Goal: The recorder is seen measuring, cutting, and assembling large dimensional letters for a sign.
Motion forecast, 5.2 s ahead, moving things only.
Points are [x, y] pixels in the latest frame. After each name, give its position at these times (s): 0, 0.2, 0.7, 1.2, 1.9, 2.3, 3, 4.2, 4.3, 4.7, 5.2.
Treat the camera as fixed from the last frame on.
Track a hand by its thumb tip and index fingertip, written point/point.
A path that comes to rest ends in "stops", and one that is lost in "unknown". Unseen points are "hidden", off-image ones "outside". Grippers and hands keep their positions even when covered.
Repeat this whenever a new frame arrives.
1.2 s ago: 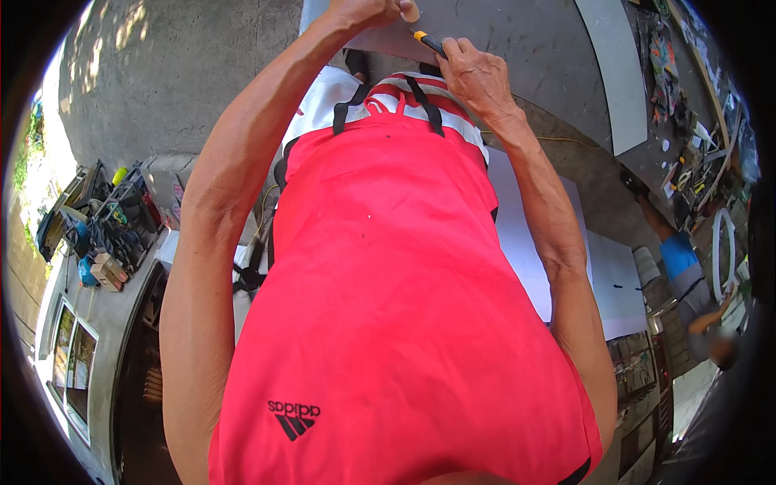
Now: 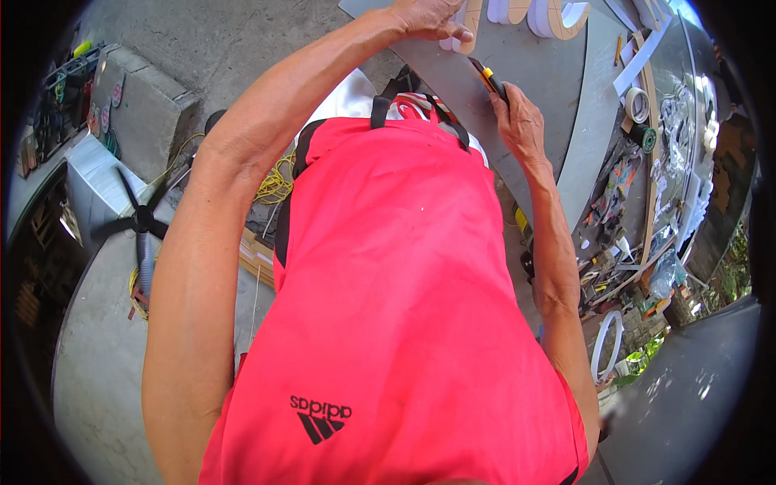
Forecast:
yellow and black utility knife: [491, 80] [494, 83] [472, 90] [452, 82] [447, 84] [446, 84] [442, 79] [445, 81] [446, 81] [441, 76] [428, 92]
tan dimensional letter with white sides: [468, 24] [512, 27] stops
left hand: [467, 34]/outside [475, 27]/outside [442, 37]/[461, 37] [447, 47]/[465, 47] [448, 44]/[472, 41] [448, 43]/[471, 41] [449, 47]/[469, 43] stops
right hand: [494, 96]/[500, 89] [494, 99]/[500, 95] [464, 99]/[469, 104] [437, 83]/[440, 93] [436, 86]/[439, 95] [434, 85]/[439, 95] [425, 78]/[422, 91] [430, 84]/[433, 94] [430, 84]/[433, 94] [427, 76]/[424, 88] [414, 92]/[416, 101]

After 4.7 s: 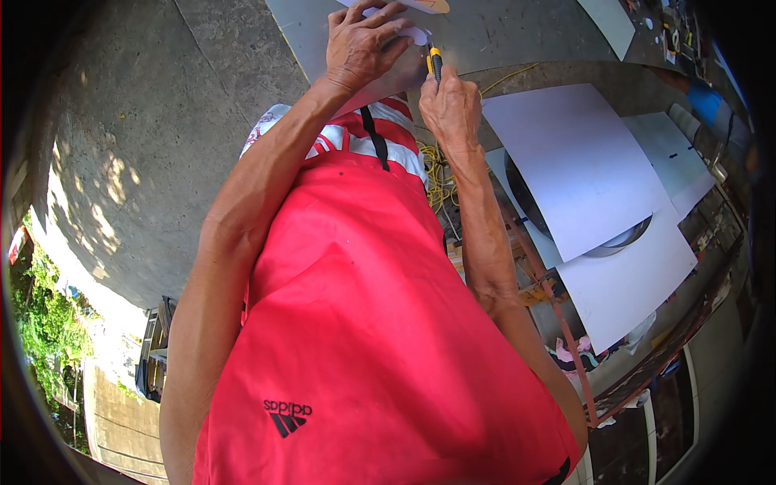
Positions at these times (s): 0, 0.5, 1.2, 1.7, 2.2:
yellow and black utility knife: [435, 62] [446, 80] [431, 40] [421, 33] [418, 28]
left hand: [409, 40]/[413, 22] [410, 40]/[414, 24] [370, 27]/outside stops
right hand: [430, 75]/[440, 82] [440, 94]/[448, 94] [443, 50]/[450, 41] [438, 39]/[442, 28] [434, 33]/[438, 21]

